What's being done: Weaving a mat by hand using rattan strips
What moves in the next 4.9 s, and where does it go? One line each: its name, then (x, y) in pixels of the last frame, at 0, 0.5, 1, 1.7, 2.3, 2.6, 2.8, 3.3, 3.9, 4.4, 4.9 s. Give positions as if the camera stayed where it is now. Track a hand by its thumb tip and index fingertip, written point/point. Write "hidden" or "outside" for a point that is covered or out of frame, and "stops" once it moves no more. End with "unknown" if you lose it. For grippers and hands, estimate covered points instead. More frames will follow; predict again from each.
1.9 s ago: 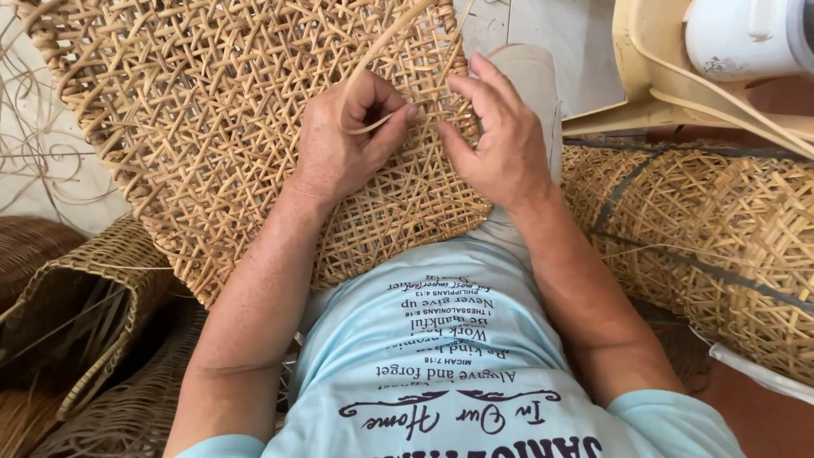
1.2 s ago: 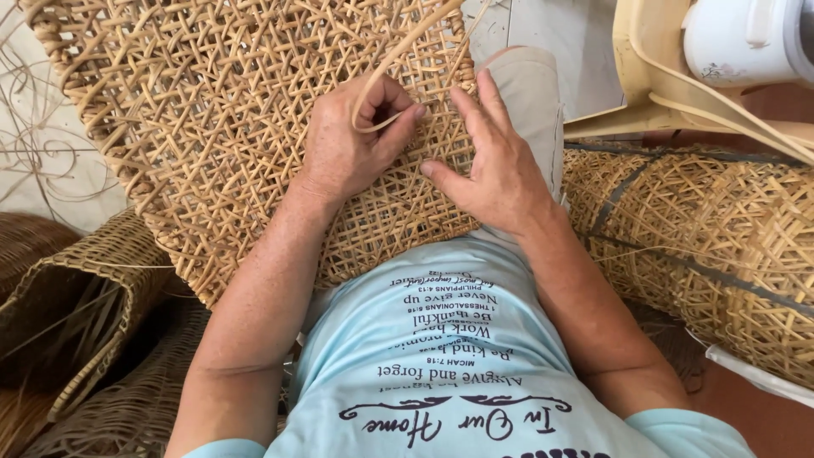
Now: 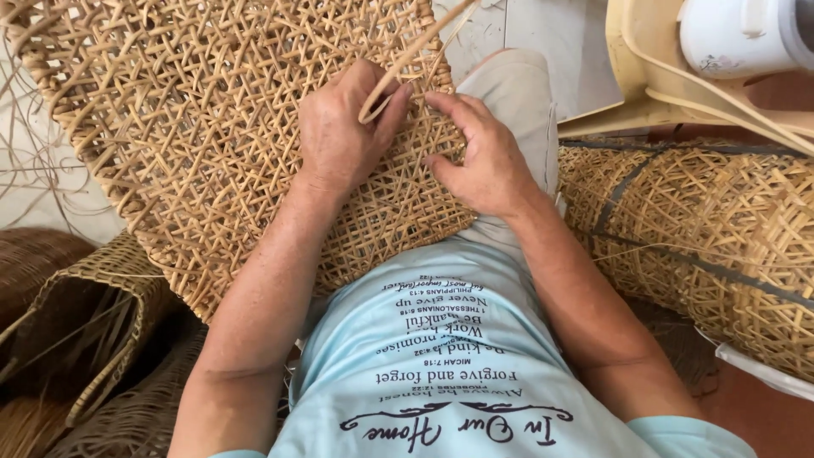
thin rattan strip: (413, 48) (442, 80) (372, 33) (434, 191) (435, 194) (436, 197) (434, 195) (430, 205) (417, 210) (397, 60) (277, 87)
left hand: (404, 82)/(384, 96) (415, 99)/(385, 109) (386, 84)/(374, 101) (395, 105)/(369, 117) (396, 106)/(370, 116) (396, 108)/(370, 119) (394, 109)/(370, 119) (394, 111)/(370, 121) (382, 99)/(363, 103) (385, 112)/(360, 125) (397, 112)/(371, 119)
right hand: (433, 162)/(430, 94) (432, 164)/(431, 95) (456, 86)/(456, 41) (468, 79)/(455, 74) (480, 79)/(457, 80) (482, 84)/(461, 82) (481, 85)/(460, 81) (490, 116)/(461, 81) (460, 103)/(459, 54) (446, 30)/(437, 25) (363, 33)/(352, 30)

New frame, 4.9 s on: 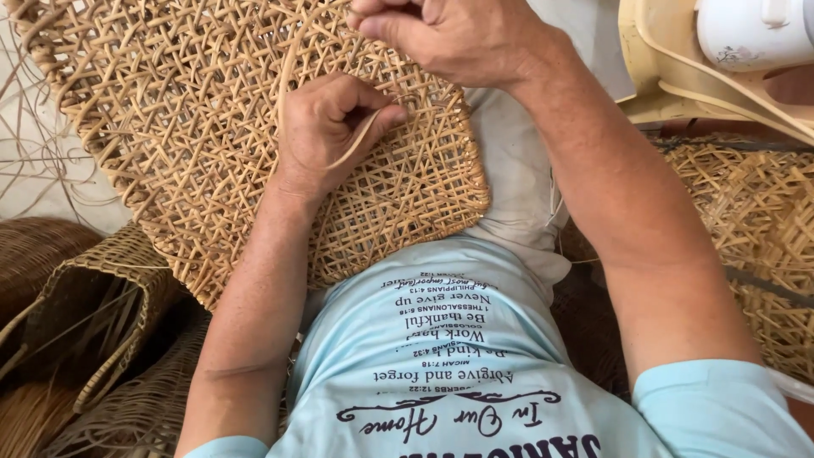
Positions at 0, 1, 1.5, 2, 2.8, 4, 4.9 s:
thin rattan strip: (285, 83) (327, 53) (269, 28) (372, 173) (377, 189) (376, 198) (380, 186)
left hand: (403, 107)/(377, 114) (388, 107)/(370, 118) (359, 73)/(342, 92) (397, 37)/(373, 52) (404, 55)/(382, 75) (415, 58)/(389, 81) (413, 60)/(393, 71)
right hand: (369, 28)/(359, 25) (458, 69)/(431, 65) (442, 83)/(421, 44) (434, 120)/(423, 102) (440, 126)/(416, 115) (432, 128)/(419, 120) (430, 131)/(417, 121)

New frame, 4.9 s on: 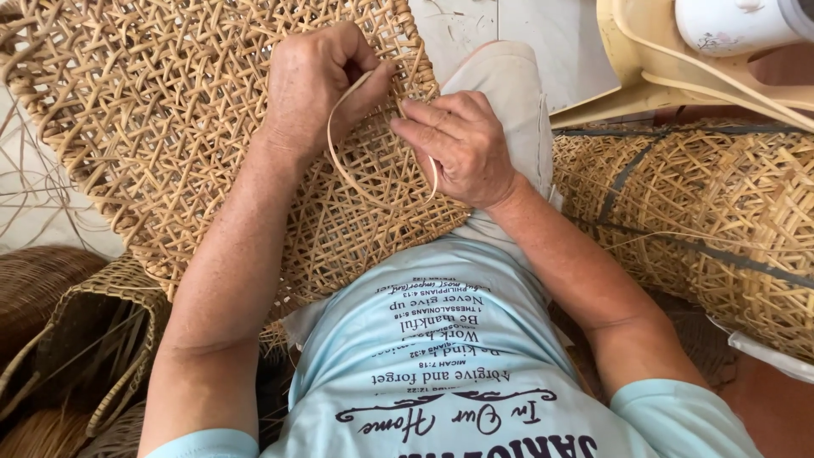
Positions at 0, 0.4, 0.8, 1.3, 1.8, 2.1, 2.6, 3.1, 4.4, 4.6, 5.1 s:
square woven rattan panel: (233, 114) (229, 116) (227, 120) (231, 119) (223, 122) (223, 124) (222, 128) (220, 128) (221, 127) (225, 132) (227, 130)
thin rattan strip: (362, 192) (359, 122) (355, 134) (357, 122) (353, 2) (334, 24) (300, 72) (285, 37) (317, 213) (319, 220) (320, 224)
left hand: (385, 65)/(366, 77) (374, 55)/(362, 57) (377, 56)/(363, 59) (381, 64)/(366, 65) (346, 42)/(335, 49) (349, 48)/(344, 41) (352, 49)/(338, 53) (362, 59)/(341, 62) (375, 69)/(350, 87) (380, 73)/(356, 93) (388, 84)/(361, 112)
right hand: (408, 134)/(394, 124) (413, 133)/(394, 124) (412, 127)/(394, 117) (420, 123)/(399, 108) (384, 62)/(372, 47) (378, 91)/(370, 62) (370, 89)/(379, 84) (374, 75)/(377, 68) (379, 187)/(364, 154) (375, 195)/(359, 165) (375, 197)/(359, 169)

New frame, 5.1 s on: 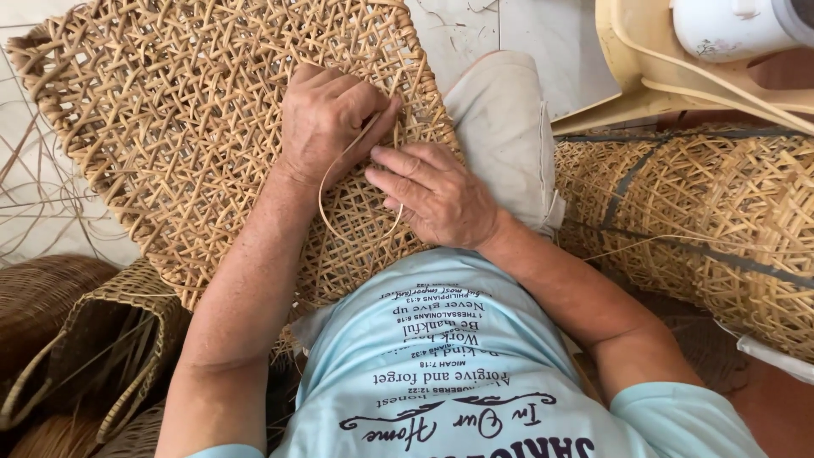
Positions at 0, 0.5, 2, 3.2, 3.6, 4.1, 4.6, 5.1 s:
thin rattan strip: (331, 228) (337, 219) (370, 92) (402, 66) (397, 70) (389, 93) (411, 40) (399, 63)
left hand: (396, 92)/(370, 119) (399, 107)/(378, 121) (392, 65)/(375, 73) (395, 53)/(376, 54) (403, 60)/(383, 58) (405, 55)/(390, 54) (396, 43)/(383, 41) (399, 42)/(387, 46)
right hand: (385, 201)/(369, 174) (383, 205)/(372, 180) (428, 135)/(402, 126) (417, 73)/(430, 82) (424, 81)/(423, 75) (430, 84)/(433, 91) (423, 85)/(436, 90) (420, 74)/(424, 75)

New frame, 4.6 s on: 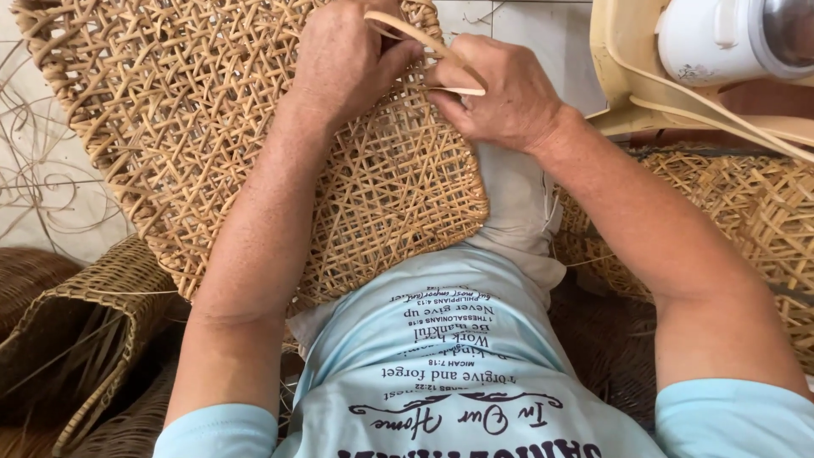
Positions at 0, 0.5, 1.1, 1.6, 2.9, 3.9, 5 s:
square woven rattan panel: (257, 117) (257, 112) (261, 133) (275, 141) (284, 146) (286, 146) (288, 139)
thin rattan strip: (430, 42) (417, 64) (454, 51) (353, 3) (371, 44) (314, 85) (327, 77)
left hand: (415, 44)/(403, 41) (418, 44)/(406, 47) (395, 68)/(392, 65) (339, 46)/(342, 44) (434, 90)/(433, 87) (377, 116)/(390, 106) (344, 116)/(343, 94)
right hand: (437, 86)/(451, 91) (437, 75)/(441, 76) (461, 123)/(467, 126) (439, 130)/(437, 125) (448, 120)/(445, 115) stops

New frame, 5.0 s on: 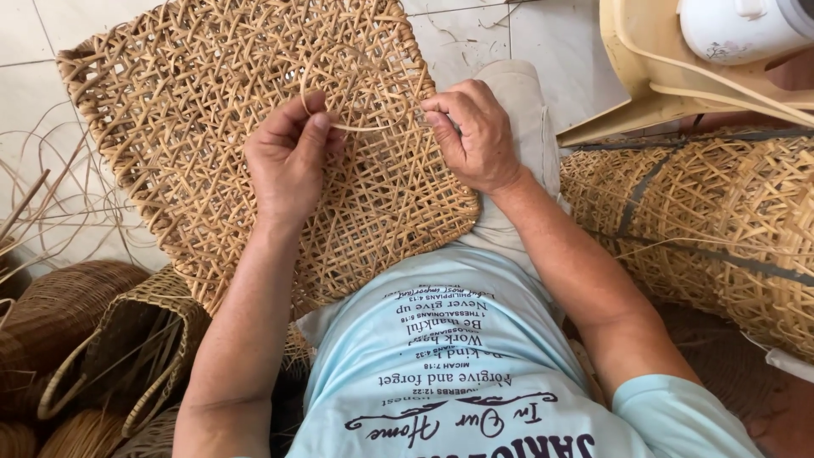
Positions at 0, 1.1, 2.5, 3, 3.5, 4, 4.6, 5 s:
square woven rattan panel: (273, 146) (273, 146) (261, 149) (270, 145) (271, 151) (258, 159) (264, 156) (266, 155)
thin rattan strip: (305, 83) (435, 62) (430, 34) (462, 136) (414, 57) (405, 103) (402, 131) (396, 157)
left hand: (326, 119)/(323, 98) (372, 64)/(349, 23) (386, 57)/(382, 58) (377, 69)/(375, 68) (383, 48)/(387, 10) (390, 65)/(400, 27) (397, 70)/(397, 56) (372, 56)/(371, 66)
right hand: (430, 113)/(427, 107) (450, 99)/(447, 113) (430, 119)/(430, 131) (536, 166)/(528, 169) (462, 85)/(452, 69) (418, 92)/(414, 77) (409, 89)/(407, 101) (395, 108)/(382, 112)

